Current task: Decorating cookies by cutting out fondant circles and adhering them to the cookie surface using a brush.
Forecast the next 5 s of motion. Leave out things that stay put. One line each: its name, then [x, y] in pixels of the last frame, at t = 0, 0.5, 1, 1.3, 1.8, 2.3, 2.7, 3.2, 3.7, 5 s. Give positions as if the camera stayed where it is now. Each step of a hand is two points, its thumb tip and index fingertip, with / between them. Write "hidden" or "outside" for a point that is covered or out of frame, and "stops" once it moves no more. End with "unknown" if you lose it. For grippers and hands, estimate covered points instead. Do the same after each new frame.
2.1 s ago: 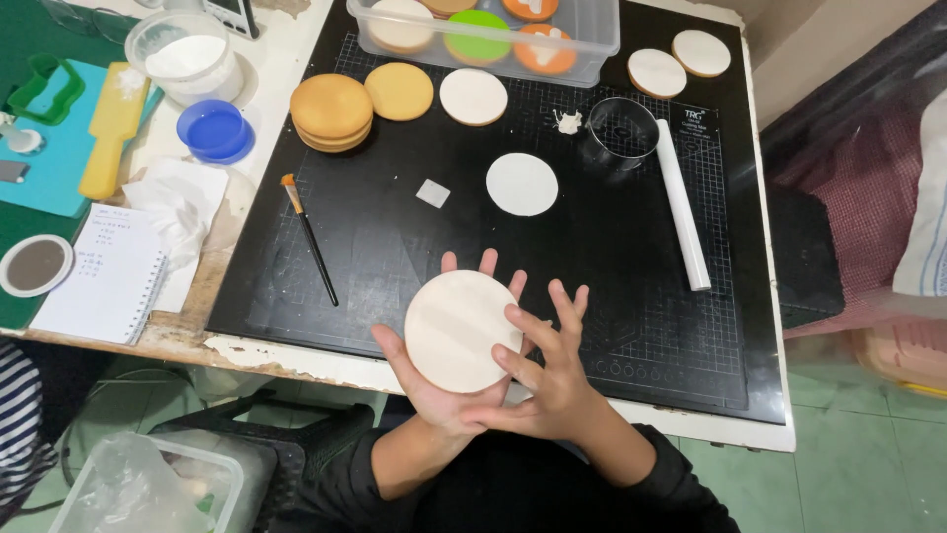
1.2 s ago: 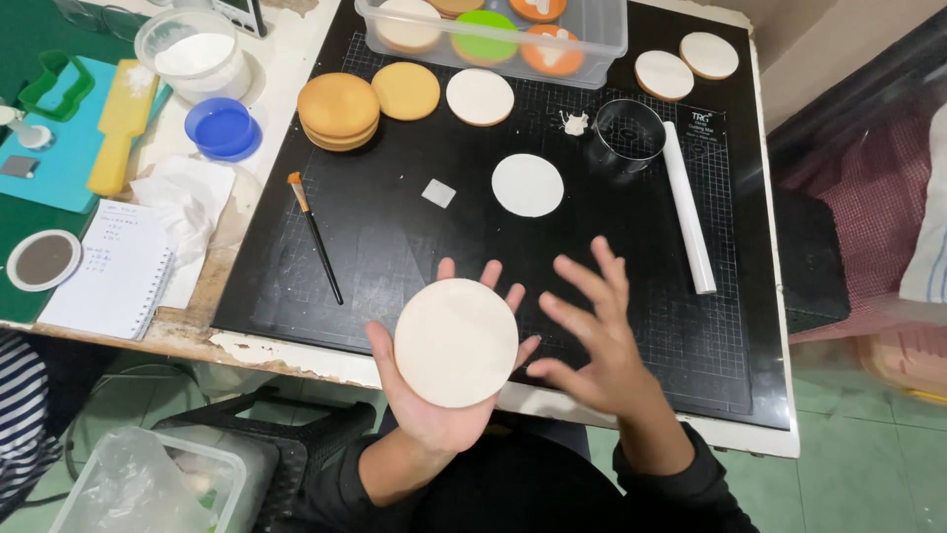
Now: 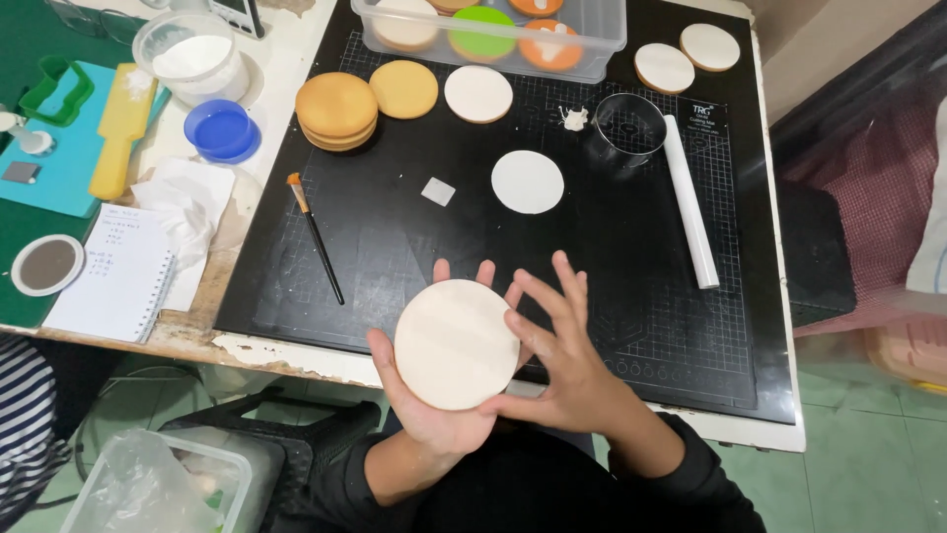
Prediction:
round cookie covered in white fondant: [457, 345] [470, 348] [452, 333] [468, 336] [472, 328] [475, 325] [476, 323] [479, 321] [473, 314] [463, 311]
left hand: [368, 332]/[444, 264] [375, 337]/[469, 264] [370, 324]/[451, 254] [385, 315]/[468, 256] [406, 302]/[474, 249] [409, 299]/[476, 247] [417, 287]/[487, 241] [422, 287]/[490, 248] [411, 292]/[466, 247] [397, 290]/[441, 240]
right hand: [482, 410]/[509, 315] [509, 460]/[467, 392] [506, 427]/[475, 351] [494, 408]/[468, 328] [482, 410]/[463, 326] [477, 371]/[468, 291] [470, 378]/[459, 300] [457, 408]/[440, 330] [494, 423]/[456, 352] [453, 379]/[465, 301]

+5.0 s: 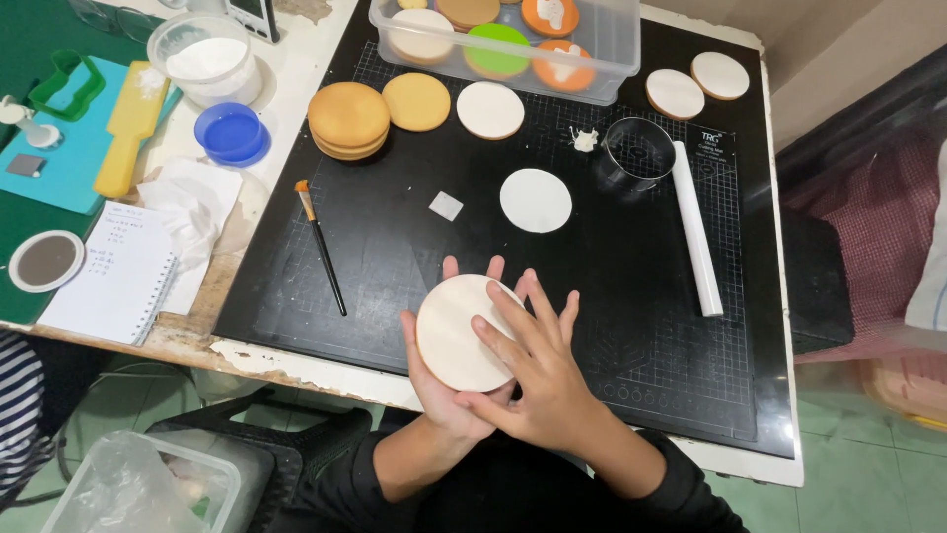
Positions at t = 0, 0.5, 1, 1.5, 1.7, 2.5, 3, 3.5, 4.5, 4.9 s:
round cookie covered in white fondant: [471, 333] [471, 344] [475, 346] [474, 346] [474, 344] [471, 343] [472, 352] [461, 352] [473, 365] [488, 364]
left hand: [405, 309]/[452, 260] [407, 305]/[476, 265] [416, 308]/[471, 270] [415, 313]/[462, 274] [413, 312]/[462, 272] [395, 312]/[459, 272] [400, 312]/[466, 269] [372, 314]/[460, 258] [372, 349]/[467, 272] [396, 333]/[494, 276]
right hand: [457, 402]/[474, 324] [522, 399]/[528, 323] [509, 463]/[469, 383] [520, 466]/[468, 386] [536, 455]/[469, 383] [468, 436]/[464, 368] [488, 424]/[498, 326] [545, 431]/[527, 348] [524, 444]/[482, 368] [501, 427]/[472, 330]

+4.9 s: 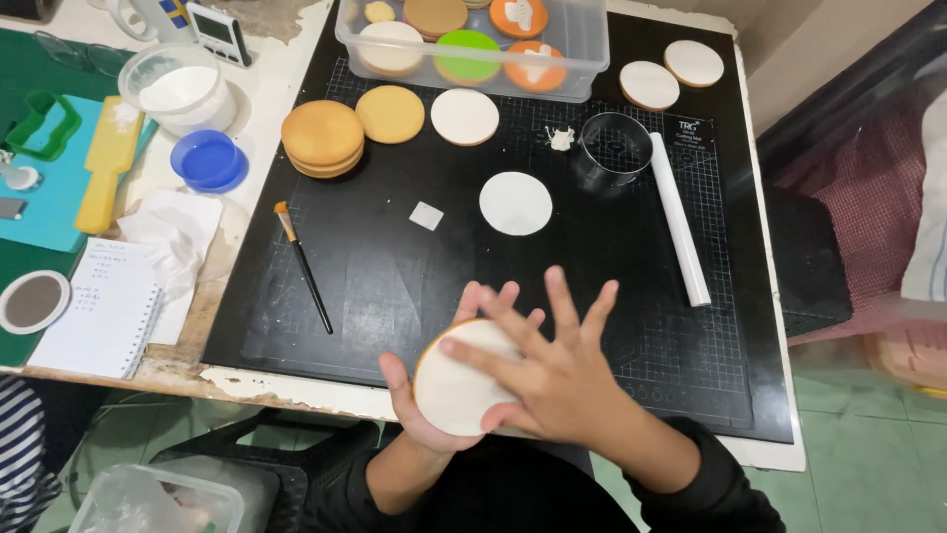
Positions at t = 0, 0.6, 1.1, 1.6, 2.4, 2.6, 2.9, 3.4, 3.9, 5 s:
round cookie covered in white fondant: [471, 378] [473, 362] [471, 360] [464, 342] [662, 265] [751, 173] [722, 159] [705, 154] stops
plain round golden cookie: [389, 114] [389, 114] [389, 114] [389, 114] [389, 114] [389, 114] [389, 114] [389, 114] [389, 114] [451, 217]
left hand: [378, 353]/[473, 287] [376, 345]/[470, 275] [372, 338]/[466, 271] [368, 348]/[437, 264] [484, 404]/[464, 288] [483, 394]/[466, 286] [491, 374]/[475, 279] [481, 386]/[472, 292] [426, 426]/[411, 339] [393, 407]/[371, 354]
right hand: [487, 440]/[453, 344] [477, 474]/[437, 376] [460, 501]/[422, 395] [561, 376]/[528, 312] [751, 259]/[681, 242] [828, 173]/[768, 162] [788, 146]/[743, 147] [732, 130]/[745, 136] [535, 137]/[539, 98] [515, 181]/[414, 228]

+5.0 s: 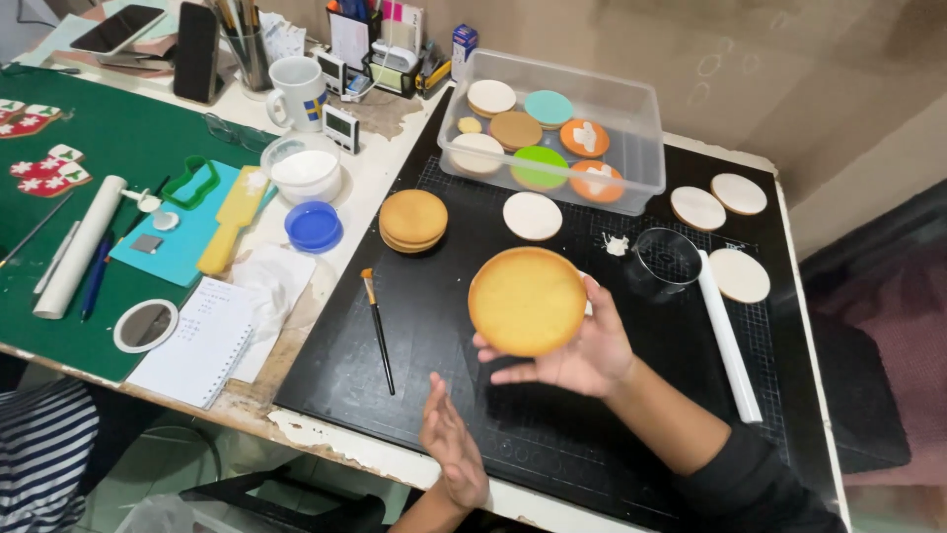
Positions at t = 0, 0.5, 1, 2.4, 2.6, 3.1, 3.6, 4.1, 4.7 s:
plain round golden cookie: [527, 302] [503, 358] [424, 415] [284, 465] [278, 468] [297, 384] [408, 363] [444, 388] [509, 413]
black-handled brush with orange bristles: [379, 332] [379, 332] [379, 332] [355, 223] [355, 219] [367, 216] [473, 409] [516, 479] [573, 414]
left hand: [447, 469]/[436, 414] [398, 443]/[397, 368] [372, 424]/[389, 375] [208, 476]/[271, 425] [208, 482]/[263, 433] [228, 405]/[271, 357] [364, 358]/[406, 323] [406, 376]/[448, 340] [467, 386]/[516, 361]
right hand: [585, 279]/[489, 307] [570, 345]/[471, 346] [435, 477]/[423, 411] [342, 228]/[334, 222] [341, 218]/[338, 215] [367, 214]/[364, 211] [487, 409]/[490, 408] [523, 488]/[528, 492] [590, 413]/[606, 422]

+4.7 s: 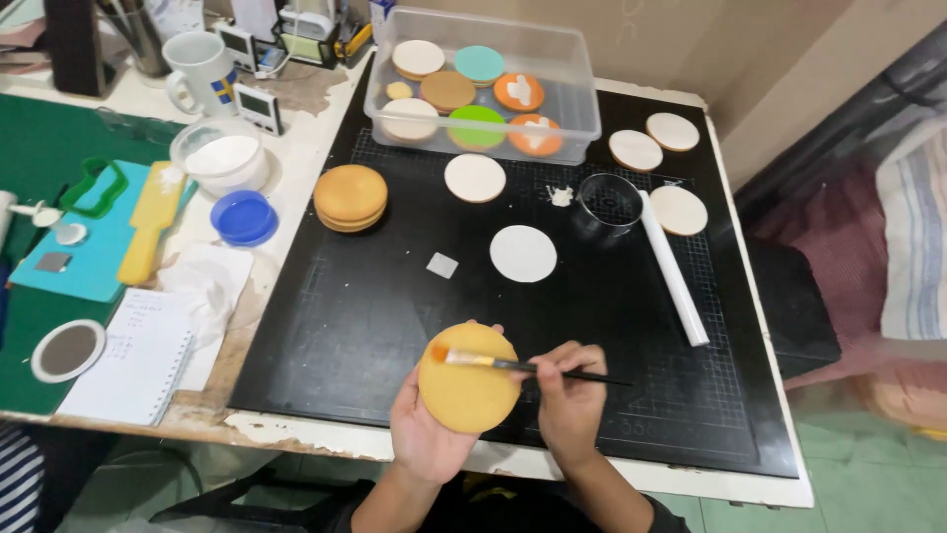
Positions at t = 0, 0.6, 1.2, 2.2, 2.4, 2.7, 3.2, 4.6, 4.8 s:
plain round golden cookie: [469, 378] [499, 386] [524, 381] [482, 367] [484, 370] [455, 352] [471, 358] [431, 348] [430, 346]
black-handled brush with orange bristles: [530, 367] [621, 363] [647, 359] [668, 337] [595, 356] [592, 430] [539, 401] [563, 424] [535, 420]
left hand: [424, 358]/[470, 326] [472, 357]/[507, 336] [485, 359]/[525, 340] [421, 338]/[490, 313] [420, 339]/[493, 318] [397, 333]/[457, 301] [389, 337]/[470, 304] [350, 331]/[430, 295] [350, 330]/[429, 294]
right hand: [548, 364]/[564, 370] [611, 366]/[628, 374] [651, 357]/[662, 363] [661, 342]/[677, 342] [601, 363]/[617, 362] [589, 438]/[603, 442] [549, 421]/[560, 425] [562, 442]/[572, 447] [546, 443]/[550, 442]

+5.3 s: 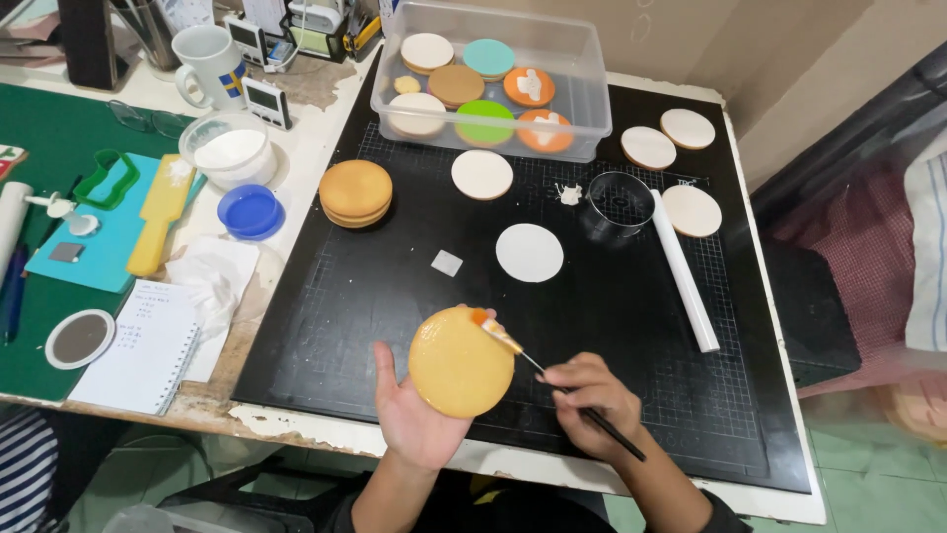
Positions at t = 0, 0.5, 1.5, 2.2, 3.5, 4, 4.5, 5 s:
plain round golden cookie: [462, 361] [455, 363] [449, 360] [288, 394] [451, 378] [466, 360] [478, 353] [478, 353]
black-handled brush with orange bristles: [558, 385] [558, 410] [502, 377] [401, 300] [333, 306] stops
small gray square scraper: [445, 262] [445, 262] [445, 262] [445, 262] [454, 260] [501, 234] [564, 229] [562, 230]
left hand: [376, 338]/[461, 306] [374, 339]/[463, 309] [366, 342]/[451, 307] [215, 427]/[267, 359] [403, 361]/[433, 349] [442, 325]/[448, 306] [464, 322]/[455, 299] [422, 303]/[428, 291]
right hand: [557, 408]/[562, 411] [553, 429]/[558, 431] [515, 386]/[533, 381] [434, 329]/[398, 322] [456, 273]/[453, 247] [502, 238]/[495, 225] [565, 229]/[566, 224] [566, 228]/[564, 224]

